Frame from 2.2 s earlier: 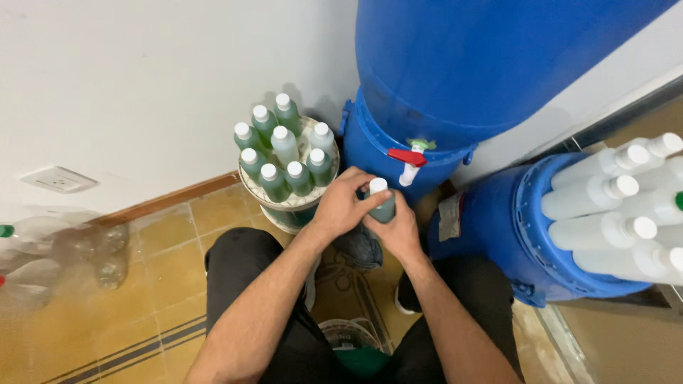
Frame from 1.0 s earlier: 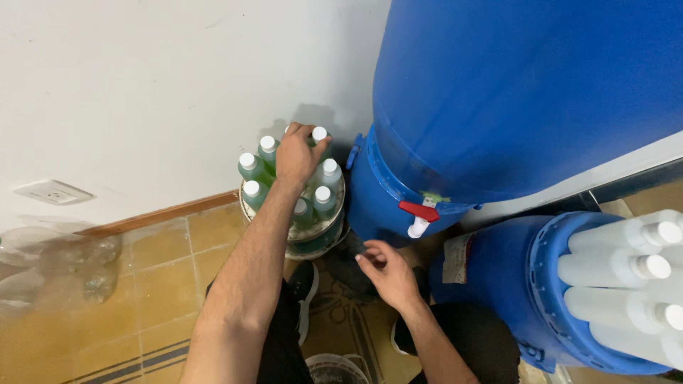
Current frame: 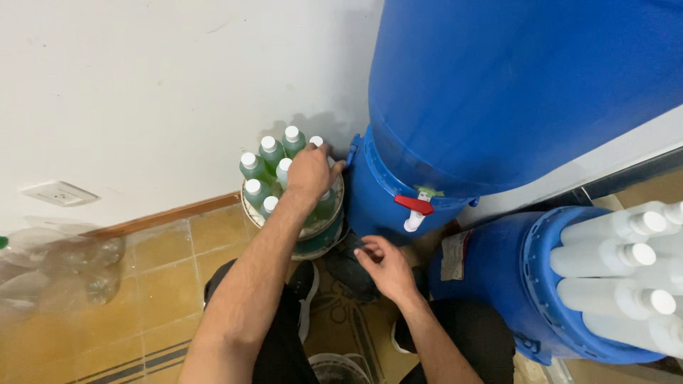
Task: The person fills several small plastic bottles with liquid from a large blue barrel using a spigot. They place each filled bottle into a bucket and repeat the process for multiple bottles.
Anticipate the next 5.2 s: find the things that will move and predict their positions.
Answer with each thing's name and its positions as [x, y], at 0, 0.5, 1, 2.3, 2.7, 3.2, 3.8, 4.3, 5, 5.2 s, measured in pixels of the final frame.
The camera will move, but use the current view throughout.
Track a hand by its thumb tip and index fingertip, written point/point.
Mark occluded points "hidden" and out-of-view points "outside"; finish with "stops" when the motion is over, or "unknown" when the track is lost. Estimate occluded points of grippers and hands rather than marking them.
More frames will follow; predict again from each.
small plastic bottle: [332, 171] [361, 190] [369, 291] [403, 236] stops
white bottle cap: [330, 162] [345, 173] [368, 260] [376, 211] [387, 191] hidden hidden hidden hidden hidden
left hand: [340, 165]/[328, 154] [352, 177]/[347, 162] [396, 264]/[394, 251] [389, 209]/[393, 192] [425, 215]/[395, 204] [426, 219]/[394, 214] [430, 222]/[402, 229] [401, 201]/[385, 232] [387, 197]/[368, 228] [387, 196]/[372, 225]
right hand: [357, 253]/[362, 242] [364, 250]/[384, 228] [353, 300]/[350, 265] [379, 240]/[405, 225] [373, 237]/[399, 224] stops

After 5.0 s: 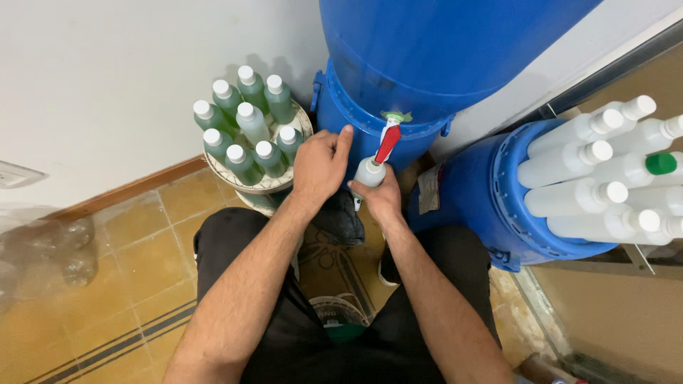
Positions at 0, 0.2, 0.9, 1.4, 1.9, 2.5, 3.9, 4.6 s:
left hand: [351, 127]/[336, 164] [350, 127]/[339, 161] [355, 132]/[343, 165] [359, 135]/[344, 166] [357, 136]/[345, 166] [355, 138]/[348, 166] [358, 139]/[349, 165] [365, 140]/[355, 162]

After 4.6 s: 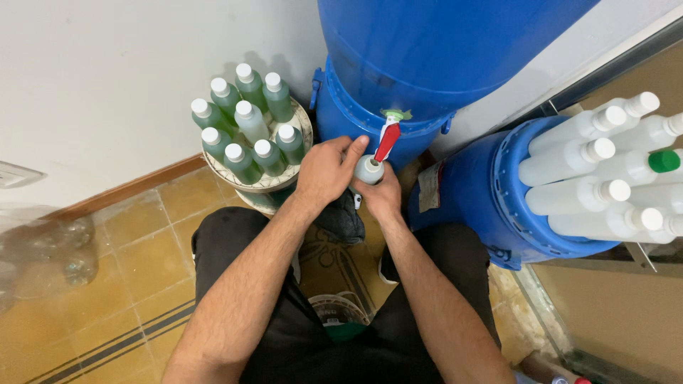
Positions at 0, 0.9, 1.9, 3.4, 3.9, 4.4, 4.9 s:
left hand: [365, 139]/[355, 161] [388, 161]/[384, 135] [385, 159]/[383, 128] [378, 154]/[380, 130] [372, 149]/[373, 128] [369, 144]/[370, 125] [363, 137]/[372, 128]

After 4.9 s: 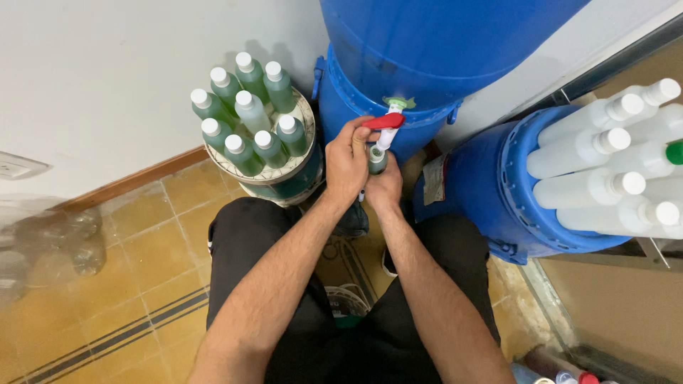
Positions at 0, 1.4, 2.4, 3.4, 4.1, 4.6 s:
small plastic bottle: [377, 160] [364, 170] [363, 170] [332, 129] [296, 104] [296, 107]
white bottle cap: hidden [363, 159] [362, 157] [318, 111] [291, 88] [291, 94]
left hand: [365, 126]/[374, 116] [373, 169]/[372, 139] [383, 173]/[369, 138] [336, 124]/[326, 99] [300, 101]/[296, 83] [260, 88]/[242, 77]
right hand: [357, 158]/[374, 150] [346, 178]/[357, 165] [348, 177]/[360, 160] [352, 166]/[367, 144] [348, 173]/[358, 154] [348, 174]/[354, 158]

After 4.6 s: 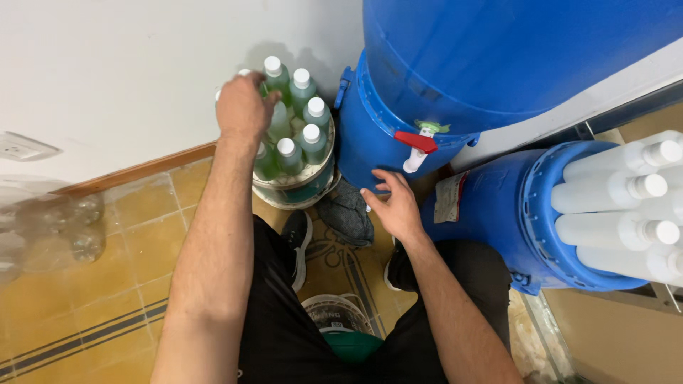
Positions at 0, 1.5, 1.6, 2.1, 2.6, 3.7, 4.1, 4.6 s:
small plastic bottle: [276, 117] [389, 188] [384, 191] [377, 189] [378, 177] [395, 178] [399, 176] [404, 181]
white bottle cap: hidden [392, 169] [384, 170] [363, 159] hidden hidden hidden hidden
left hand: [284, 94]/[267, 81] [403, 173]/[389, 159] [397, 175]/[375, 163] [377, 156]/[365, 147] [406, 196]/[409, 151] [414, 148]/[406, 118] [425, 156]/[404, 139] [432, 159]/[395, 165]
right hand: [365, 191]/[372, 173] [361, 202]/[380, 178] [352, 205]/[373, 178] [363, 206]/[382, 181] [373, 199]/[383, 178] [373, 186]/[400, 164] [375, 183]/[403, 163] [380, 185]/[403, 168]

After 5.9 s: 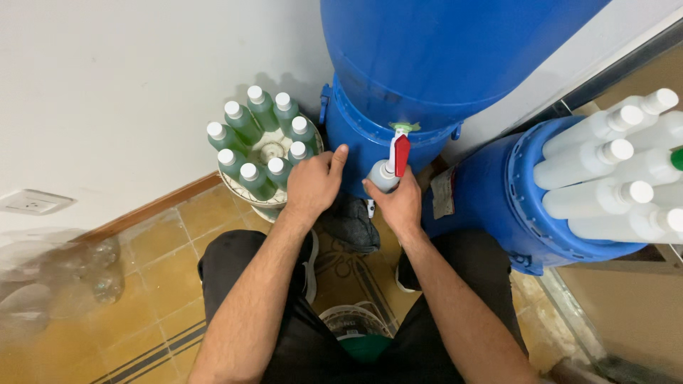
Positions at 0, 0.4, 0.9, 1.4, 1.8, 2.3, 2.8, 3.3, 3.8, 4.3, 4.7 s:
left hand: [345, 145]/[337, 179] [347, 143]/[341, 178] [354, 150]/[342, 180] [360, 153]/[345, 180] [361, 153]/[347, 181] [363, 156]/[349, 180] [364, 158]/[350, 179] [360, 171]/[359, 169] stops
right hand: [365, 182]/[394, 165] [361, 185]/[390, 165] [360, 187]/[388, 169] [362, 189]/[388, 168] [360, 187]/[387, 168] [362, 189]/[387, 169] [362, 191]/[386, 171] stops

